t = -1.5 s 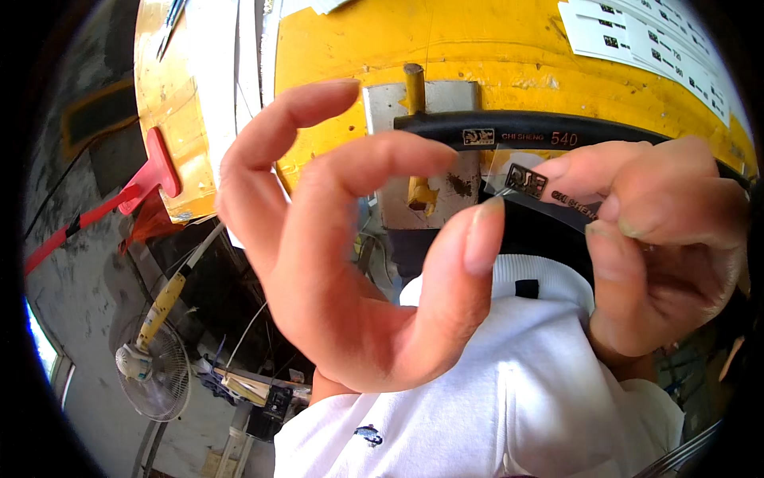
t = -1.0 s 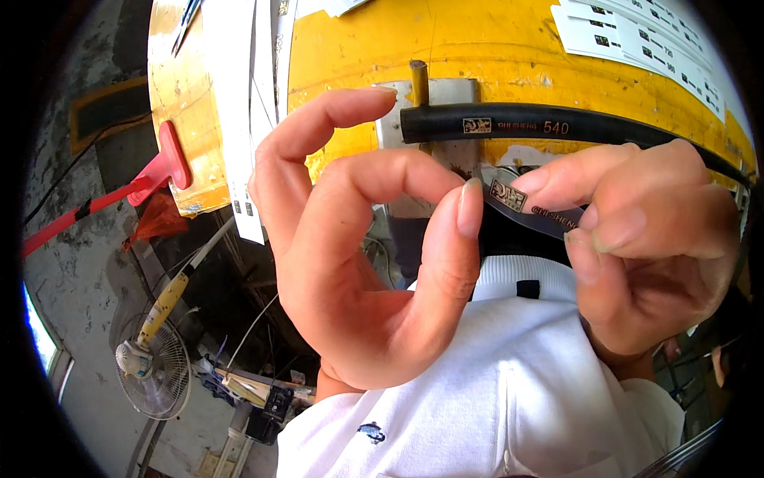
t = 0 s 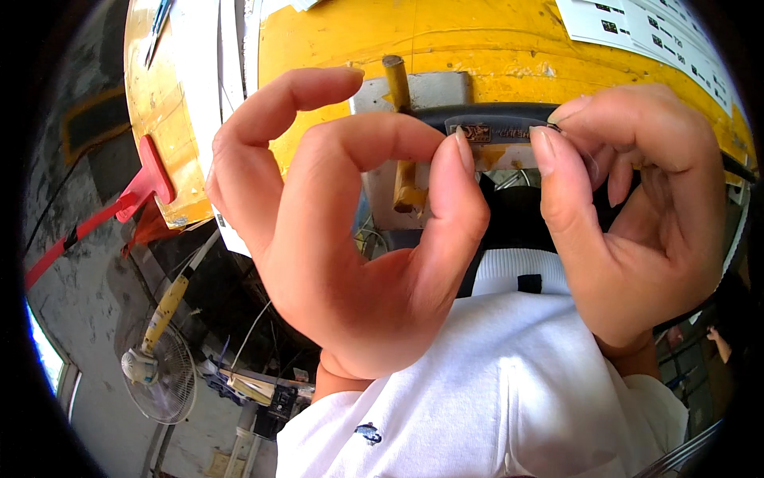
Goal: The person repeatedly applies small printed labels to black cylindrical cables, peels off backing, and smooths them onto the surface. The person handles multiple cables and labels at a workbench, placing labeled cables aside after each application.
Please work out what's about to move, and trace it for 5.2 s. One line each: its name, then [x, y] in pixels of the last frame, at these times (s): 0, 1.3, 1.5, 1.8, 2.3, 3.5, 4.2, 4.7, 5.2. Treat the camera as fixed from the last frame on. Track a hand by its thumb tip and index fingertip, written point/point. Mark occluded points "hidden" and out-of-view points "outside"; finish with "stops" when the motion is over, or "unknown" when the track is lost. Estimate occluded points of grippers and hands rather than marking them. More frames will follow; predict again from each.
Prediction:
black cable with gold lettering: [531, 117] [531, 117] [531, 117] [531, 117] [531, 117] [539, 116] [594, 125] [590, 126] [555, 117]
small clear printed label film: [511, 135] [513, 134] [510, 137] [512, 136] [511, 138] [517, 132] [497, 150] [490, 159] [513, 133]
left hand: [445, 141]/[427, 148] [438, 148]/[411, 162] [440, 144]/[410, 163] [442, 147]/[413, 166] [439, 144]/[407, 165] [449, 124]/[384, 120] [421, 112]/[363, 115] [424, 119]/[364, 126] [418, 118]/[363, 111]
right hand: [556, 150]/[576, 113] [551, 151]/[569, 96] unknown

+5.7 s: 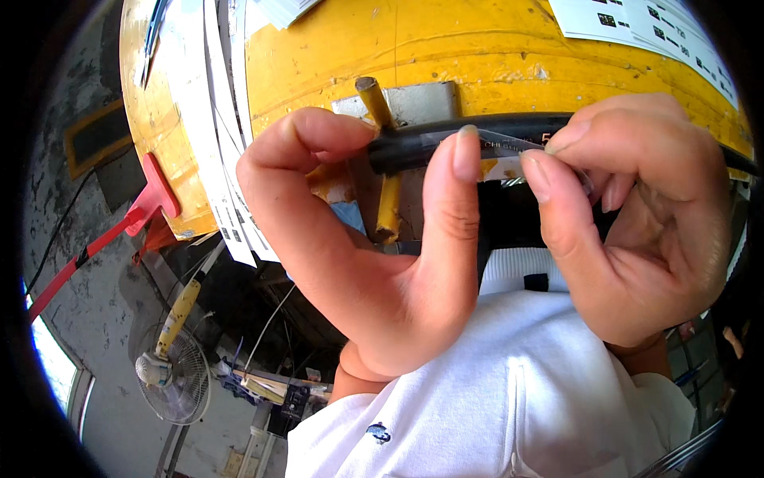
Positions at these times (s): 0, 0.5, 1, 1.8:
black cable with gold lettering: [537, 128] [522, 127] [538, 143] [669, 361]
small clear printed label film: [499, 141] [484, 144] [508, 164] [563, 382]
left hand: [433, 141]/[345, 121] [403, 138]/[333, 110] [404, 182]/[407, 133] [489, 362]/[493, 395]
right hand: [555, 167]/[570, 141] [545, 167]/[548, 146] [566, 200]/[577, 165] [649, 387]/[624, 310]

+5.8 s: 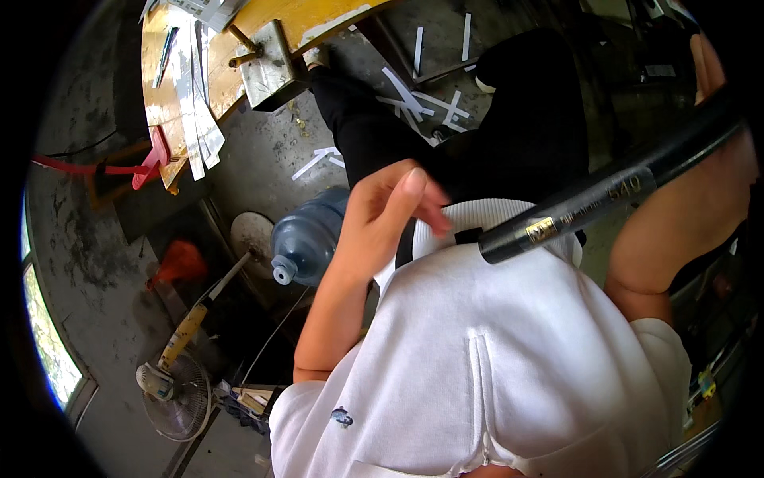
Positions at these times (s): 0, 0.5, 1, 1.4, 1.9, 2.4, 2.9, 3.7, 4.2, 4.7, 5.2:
black cable with gold lettering: hidden [668, 172] [676, 175] [688, 95] [688, 66] [681, 78] [646, 58] [621, 57] [665, 90] [666, 127] [681, 115]
small clear printed label film: hidden [594, 229] [600, 243] [616, 179] [623, 162] [637, 185] [594, 197] [568, 330] hidden hidden hidden
left hand: [415, 175]/[437, 194] [561, 247]/[558, 262] [566, 295]/[563, 256] [571, 250]/[574, 200] [577, 234]/[586, 184] [592, 239]/[593, 178] [606, 250]/[589, 174] [600, 210]/[579, 167] [614, 249]/[601, 193] [605, 250]/[599, 200] [630, 248]/[603, 222]

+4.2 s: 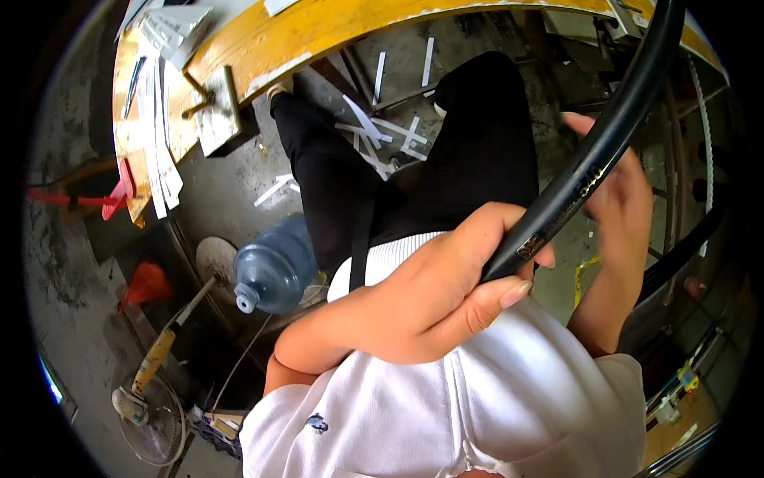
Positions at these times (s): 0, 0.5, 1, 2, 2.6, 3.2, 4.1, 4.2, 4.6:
black cable with gold lettering: [611, 134] [607, 175] [626, 161] [679, 222] [679, 243] [682, 158] hidden hidden hidden
left hand: [535, 304]/[533, 242] [532, 300]/[532, 247] [552, 303]/[535, 269] [597, 192]/[579, 307] [318, 199]/[294, 182] [405, 162]/[407, 156] [392, 119]/[475, 138] [393, 157]/[463, 144] [339, 153]/[444, 97]
right hand: [579, 177]/[573, 134] [603, 130]/[593, 111] [674, 76]/[665, 53] [725, 181]/[712, 148] [734, 201]/[727, 171] [657, 159]/[655, 161] [646, 122]/[639, 113] [614, 108]/[597, 93] [505, 66]/[400, 101]

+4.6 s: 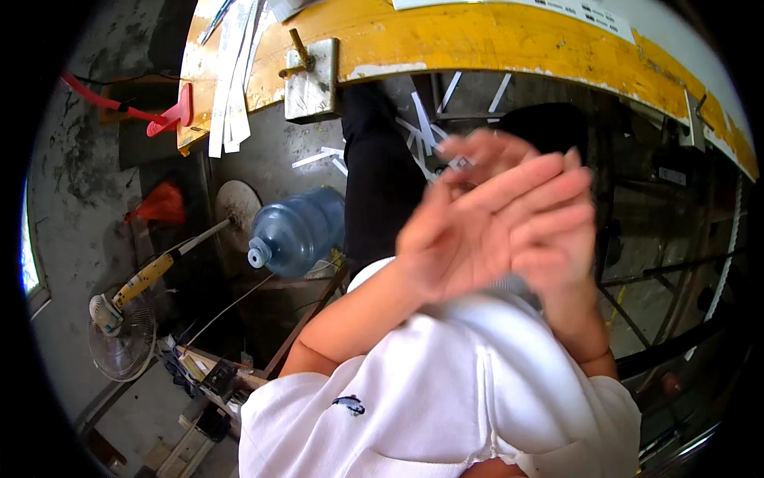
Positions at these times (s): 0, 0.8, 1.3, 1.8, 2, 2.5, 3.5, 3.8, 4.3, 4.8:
left hand: [432, 178]/[528, 157] [285, 196]/[458, 163] [288, 220]/[478, 201] unknown
right hand: [586, 152]/[492, 147] [532, 166]/[526, 133] [486, 222]/[485, 215] [491, 230]/[502, 224] [490, 230]/[526, 230] [413, 323]/[379, 292] [381, 333]/[366, 330] [370, 325]/[377, 320] [540, 165]/[510, 149] outside

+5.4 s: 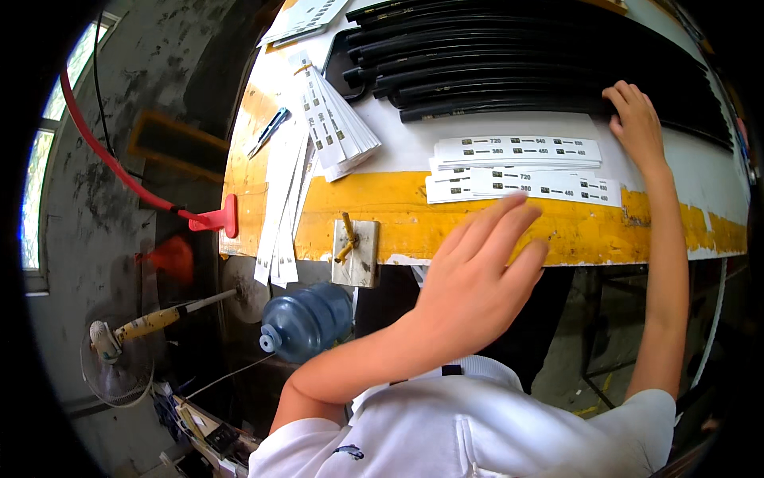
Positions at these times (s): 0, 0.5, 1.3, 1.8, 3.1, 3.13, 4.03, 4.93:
black cable with gold lettering: [573, 105] [588, 174] [534, 236] [561, 241] stops
white printed label sheet: [549, 186] [549, 186] [549, 186] [549, 186] [548, 175] [547, 171] [541, 178] [538, 188]
left hand: [522, 265]/[540, 243] [533, 192]/[548, 167] [472, 246]/[485, 226] [472, 252]/[479, 225] [516, 226]/[532, 190] [524, 225]/[540, 189] [272, 211]/[254, 197] [554, 293]/[525, 217]
right hand: [622, 114]/[614, 93] [668, 185]/[662, 161] [612, 243]/[604, 222] [592, 216]/[595, 198] [597, 172]/[589, 161] [601, 173]/[592, 160] [593, 194]/[591, 180] [567, 197]/[567, 183]

